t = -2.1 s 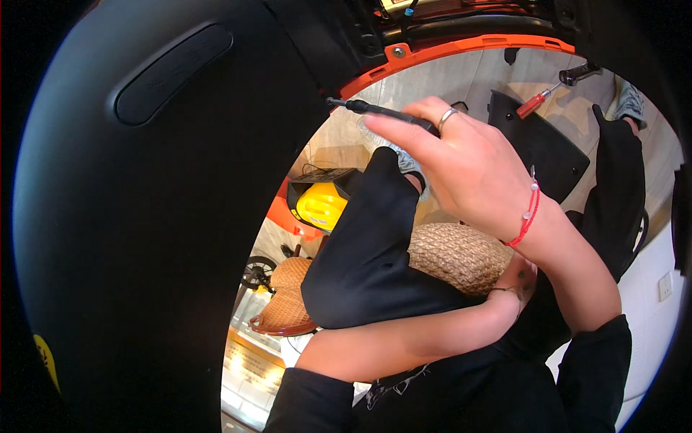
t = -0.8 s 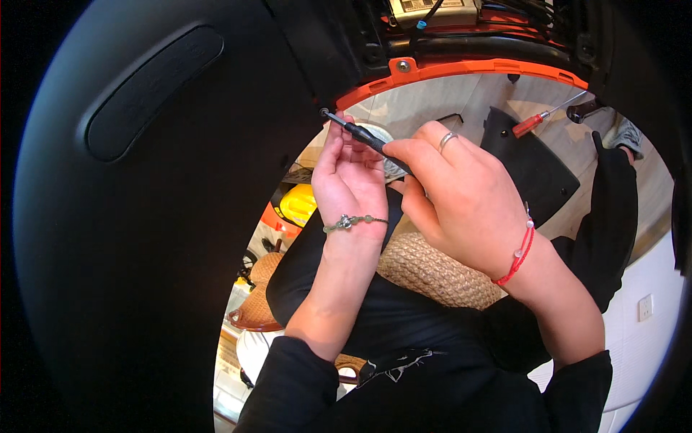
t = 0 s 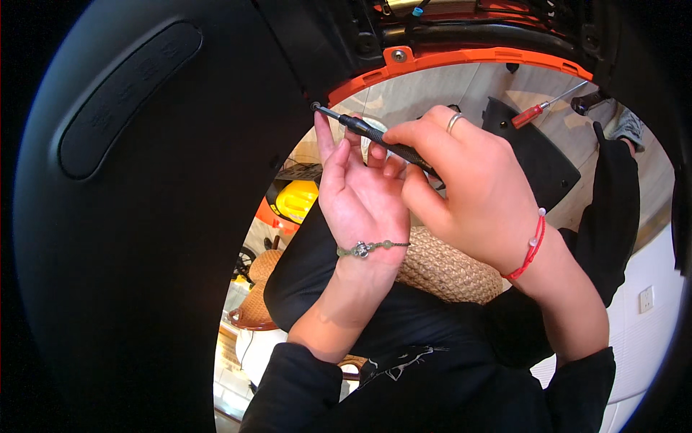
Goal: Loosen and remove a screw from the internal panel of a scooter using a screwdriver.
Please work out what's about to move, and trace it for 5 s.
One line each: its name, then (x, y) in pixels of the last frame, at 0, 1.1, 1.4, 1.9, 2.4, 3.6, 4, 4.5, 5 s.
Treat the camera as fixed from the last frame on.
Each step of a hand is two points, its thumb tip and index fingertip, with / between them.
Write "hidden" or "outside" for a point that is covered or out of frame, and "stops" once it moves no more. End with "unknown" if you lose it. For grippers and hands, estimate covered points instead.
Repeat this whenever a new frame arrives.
black L-shaped screwdriver: (383, 139) (362, 135) (379, 130) (376, 124) (376, 141) (370, 137) (381, 141) (378, 134) (371, 138)
left hand: (341, 144)/(321, 112) (322, 134)/(338, 109) (327, 134)/(347, 109) (346, 124)/(356, 104) (348, 123)/(358, 107) (339, 131)/(364, 110) (341, 128)/(371, 108) (330, 124)/(359, 105) (316, 121)/(350, 110)
right hand: (422, 169)/(402, 141) (387, 161)/(382, 135) (396, 149)/(397, 126) (395, 131)/(385, 124) (389, 138)/(379, 146) (394, 149)/(389, 150) (404, 159)/(400, 150) (416, 147)/(390, 124) (410, 138)/(387, 142)

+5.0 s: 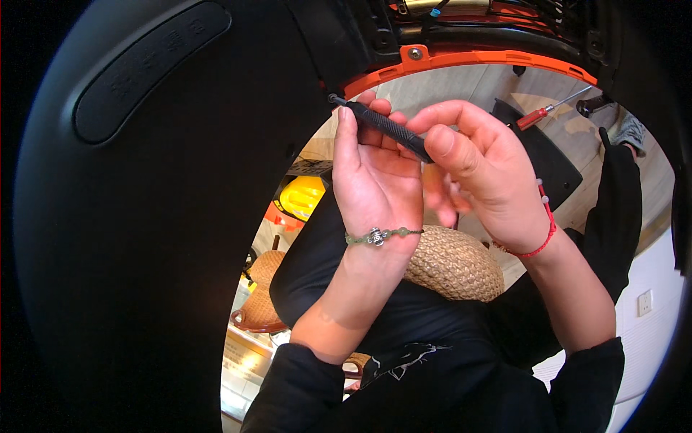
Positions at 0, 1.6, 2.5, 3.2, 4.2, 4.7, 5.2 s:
black L-shaped screwdriver: (391, 129) hidden hidden (415, 40) (435, 46) (443, 33) (431, 34)
left hand: (334, 111)/(367, 102) (494, 343)/(497, 335) (369, 304)/(350, 292) (377, 287)/(371, 276) (377, 282)/(375, 268) (380, 280)/(378, 266) (375, 283)/(374, 273)
right hand: (436, 127)/(408, 133) (369, 59)/(364, 35) (426, 31)/(434, 38) (404, 51)/(405, 26) (430, 38)/(429, 44) (436, 33)/(450, 23) (426, 28)/(426, 13)

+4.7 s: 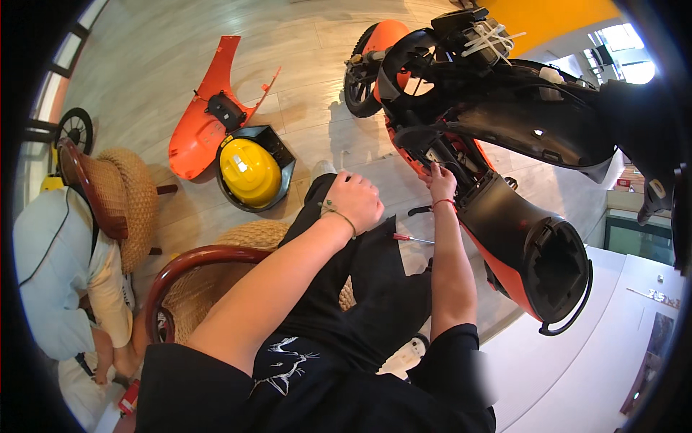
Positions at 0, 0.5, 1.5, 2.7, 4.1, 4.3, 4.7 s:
black L-shaped screwdriver: (429, 163) (427, 161) (427, 166) (412, 160) stops
left hand: (375, 200)/(366, 199) (374, 199)/(364, 199) (370, 199)/(361, 197) (383, 215)/(375, 218) (400, 152)/(400, 159) (398, 154)/(399, 164) (395, 149)/(400, 158)
right hand: (432, 161)/(431, 164) (431, 158)/(430, 157) (426, 169)/(426, 161) (413, 160)/(412, 159) (414, 176)/(416, 179) (410, 180)/(414, 178) (413, 178)/(421, 172)

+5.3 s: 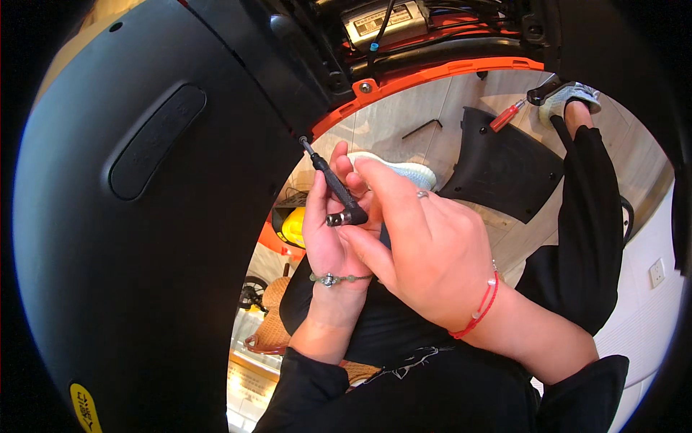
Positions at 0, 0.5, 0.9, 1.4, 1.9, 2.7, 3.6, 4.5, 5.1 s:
left hand: (315, 174)/(338, 149) (303, 173)/(329, 171) (309, 171)/(334, 169) (303, 173)/(329, 163) (300, 169)/(330, 153) (299, 170)/(332, 150) (303, 171)/(330, 148) (303, 166)/(328, 135) (312, 163)/(338, 156)
right hand: (365, 229)/(361, 182) (358, 232)/(355, 200) (366, 233)/(356, 198) (354, 249)/(354, 224) (366, 234)/(359, 192) (356, 239)/(352, 211) (359, 240)/(377, 198) (368, 234)/(365, 199) (359, 240)/(352, 208)

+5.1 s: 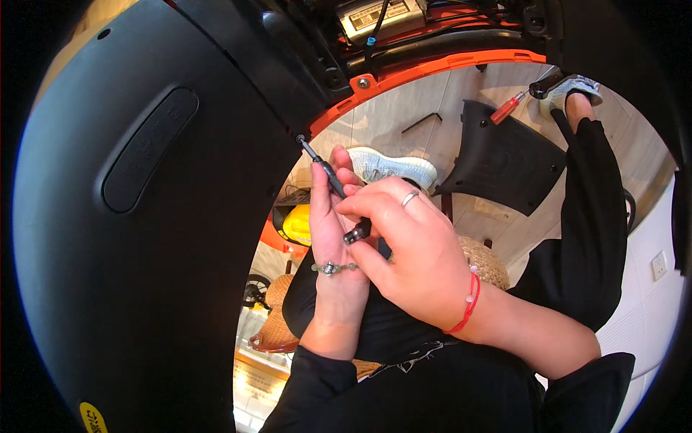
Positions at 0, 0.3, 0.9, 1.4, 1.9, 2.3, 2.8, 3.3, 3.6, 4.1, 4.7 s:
black L-shaped screwdriver: (336, 184) (333, 184) (355, 186) (357, 182) hidden hidden hidden hidden hidden hidden hidden
small silver screw: (299, 139) (297, 139) (300, 138) (300, 138) (300, 138) (297, 134) (299, 136) (293, 138) (296, 132) (298, 139) (359, 123)
left hand: (305, 164)/(332, 155) (304, 166)/(333, 134) (317, 159)/(352, 144) (329, 157)/(360, 143) (509, 284)/(509, 285) (500, 325)/(504, 314) (497, 333)/(503, 321) (516, 338)/(526, 331) (505, 328)/(516, 323) (504, 344)/(512, 322) (510, 306)/(521, 306)
right hand: (356, 242)/(347, 210) (352, 247)/(356, 203) (366, 222)/(368, 182) (382, 234)/(374, 194) (319, 131)/(322, 122) (304, 130)/(313, 124) (307, 130)/(313, 124) (299, 133)/(303, 127) (300, 129)/(308, 122) (300, 137)/(306, 127) (358, 123)/(364, 113)

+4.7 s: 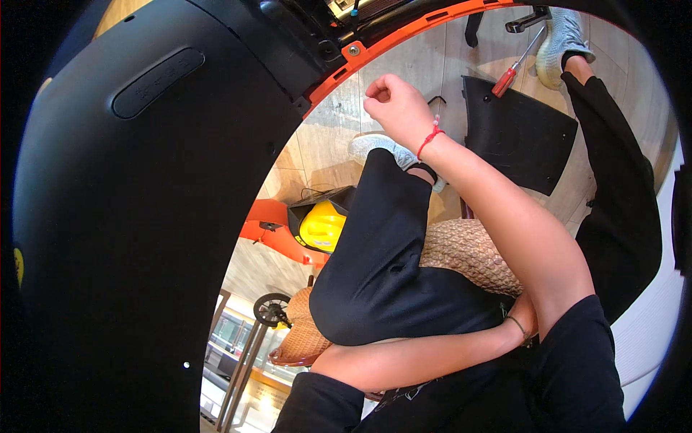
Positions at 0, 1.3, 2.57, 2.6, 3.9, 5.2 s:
left hand: (546, 291)/(557, 290) outside (643, 205)/(632, 158) (643, 207)/(633, 160) (633, 219)/(635, 177) (566, 153)/(567, 152)
right hand: (365, 101)/(371, 94) (540, 33)/outside outside outside outside outside

